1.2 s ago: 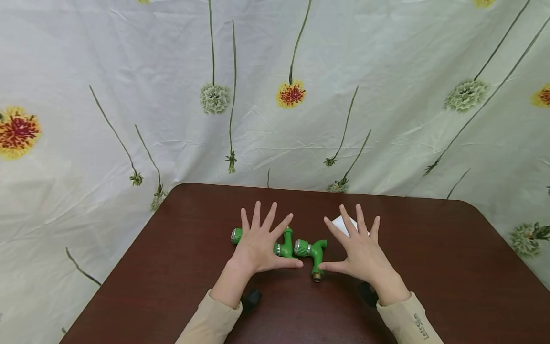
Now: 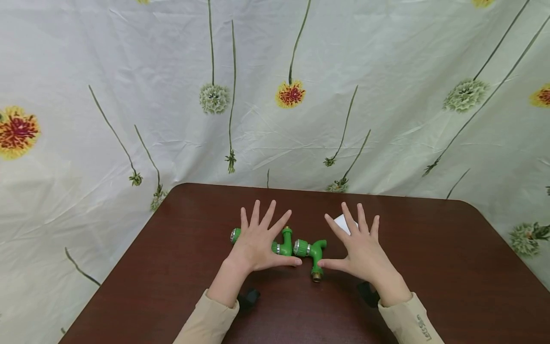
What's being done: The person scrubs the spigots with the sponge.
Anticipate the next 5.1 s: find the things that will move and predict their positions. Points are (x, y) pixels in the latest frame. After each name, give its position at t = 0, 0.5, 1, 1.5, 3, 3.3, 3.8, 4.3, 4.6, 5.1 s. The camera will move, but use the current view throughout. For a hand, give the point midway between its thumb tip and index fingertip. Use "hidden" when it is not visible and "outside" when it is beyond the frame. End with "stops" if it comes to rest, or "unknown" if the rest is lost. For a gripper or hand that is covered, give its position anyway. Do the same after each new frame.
green spigot with chrome-trimmed knob: (314, 251) (314, 251) (314, 251) (314, 251) (314, 251) (314, 251) (314, 253) (313, 248) (310, 232) (310, 218)
white rectangular sponge: (345, 226) (345, 226) (345, 226) (345, 226) (350, 231) (350, 230) (351, 230) (353, 223) (352, 215) (347, 204)
left hand: (285, 234) (283, 222) (284, 218) (288, 234) (291, 244) (291, 245) (292, 250) (293, 247) (288, 233) (284, 222)
right hand: (311, 239) (320, 223) (340, 210) (351, 213) (345, 229) (343, 232) (343, 232) (344, 226) (344, 219) (340, 211)

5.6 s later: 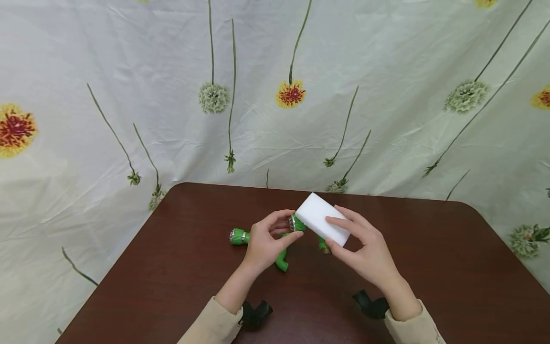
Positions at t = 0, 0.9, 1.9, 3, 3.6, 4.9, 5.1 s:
green spigot with chrome-trimmed knob: (301, 223) (299, 223) (316, 221) (316, 228) (317, 230) (302, 213) (301, 213)
white rectangular sponge: (323, 220) (322, 220) (347, 205) (335, 213) (343, 211) (334, 213) (331, 218)
left hand: (287, 223) (288, 222) (290, 223) (294, 228) (296, 231) (280, 218) (280, 217)
right hand: (318, 232) (316, 230) (337, 216) (329, 222) (333, 221) (328, 224) (327, 226)

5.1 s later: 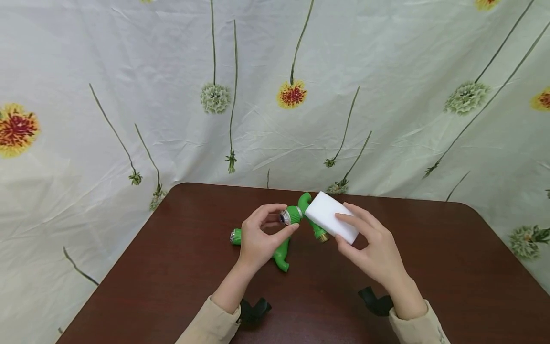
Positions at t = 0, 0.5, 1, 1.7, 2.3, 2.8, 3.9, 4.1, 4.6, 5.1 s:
green spigot with chrome-trimmed knob: (302, 213) (305, 212) (306, 213) (300, 206) (297, 202) (297, 202) (297, 209) (296, 211) (292, 217) (289, 218)
white rectangular sponge: (333, 218) (341, 212) (338, 213) (350, 214) (348, 212) (346, 212) (336, 218) (332, 223) (329, 224) (324, 230)
right hand: (328, 226) (333, 221) (329, 223) (343, 221) (340, 219) (340, 220) (331, 229) (328, 232) (324, 234) (320, 239)

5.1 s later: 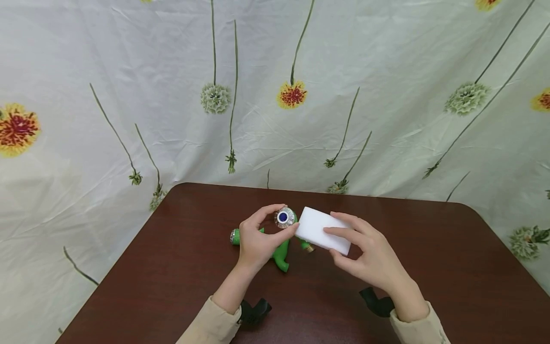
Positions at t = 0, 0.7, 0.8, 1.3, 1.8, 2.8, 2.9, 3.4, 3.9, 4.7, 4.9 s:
green spigot with chrome-trimmed knob: (289, 219) (290, 223) (290, 222) (292, 226) (293, 227) (302, 235) (305, 254) (305, 252) (301, 235) stops
white rectangular sponge: (324, 230) (323, 234) (320, 237) (330, 228) (336, 220) (330, 221) (322, 228) (320, 225) (328, 223) (336, 221) (336, 222)
left hand: (281, 217) (284, 221) (284, 221) (285, 221) (286, 223) (294, 229) (293, 229) (294, 230) (294, 229) (293, 233) (293, 233)
right hand: (319, 240) (318, 242) (317, 245) (324, 239) (330, 231) (324, 232) (319, 237) (316, 235) (323, 232) (332, 231) (333, 231)

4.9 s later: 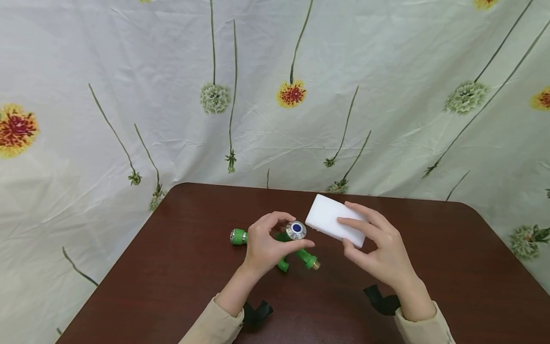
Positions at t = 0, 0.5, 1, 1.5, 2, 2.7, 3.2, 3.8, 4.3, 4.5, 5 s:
green spigot with chrome-trimmed knob: (298, 236) (295, 238) (299, 240) (309, 236) (315, 232) (312, 228) (309, 231) (310, 225) (310, 222) (311, 221) (306, 220)
white rectangular sponge: (336, 221) (336, 220) (336, 221) (334, 221) (348, 208) (336, 215) (330, 220) (338, 214) (340, 212) (345, 209) (339, 217)
left hand: (293, 233) (294, 236) (296, 238) (294, 237) (292, 232) (288, 226) (287, 226) (282, 223) stops
right hand: (333, 230) (333, 231) (333, 231) (330, 231) (339, 220) (331, 224) (326, 230) (333, 227) (336, 224) (339, 221) (336, 227)

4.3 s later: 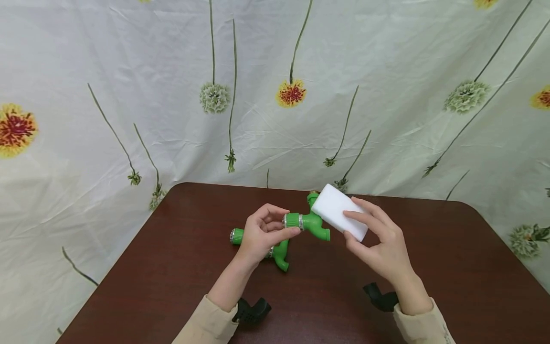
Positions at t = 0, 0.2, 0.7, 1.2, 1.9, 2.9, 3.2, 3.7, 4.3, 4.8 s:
green spigot with chrome-trimmed knob: (310, 222) (311, 221) (306, 220) (306, 220) (302, 217) (304, 237) (312, 235) (299, 233) (296, 231) (296, 223)
white rectangular sponge: (340, 212) (345, 209) (338, 217) (338, 219) (336, 226) (325, 225) (331, 221) (325, 225) (323, 223) (339, 211)
left hand: (282, 221) (281, 221) (281, 222) (283, 225) (282, 222) (293, 234) (293, 229) (291, 227) (291, 226) (281, 218)
right hand: (336, 224) (339, 220) (336, 227) (334, 229) (335, 234) (322, 235) (327, 232) (323, 235) (319, 234) (333, 223)

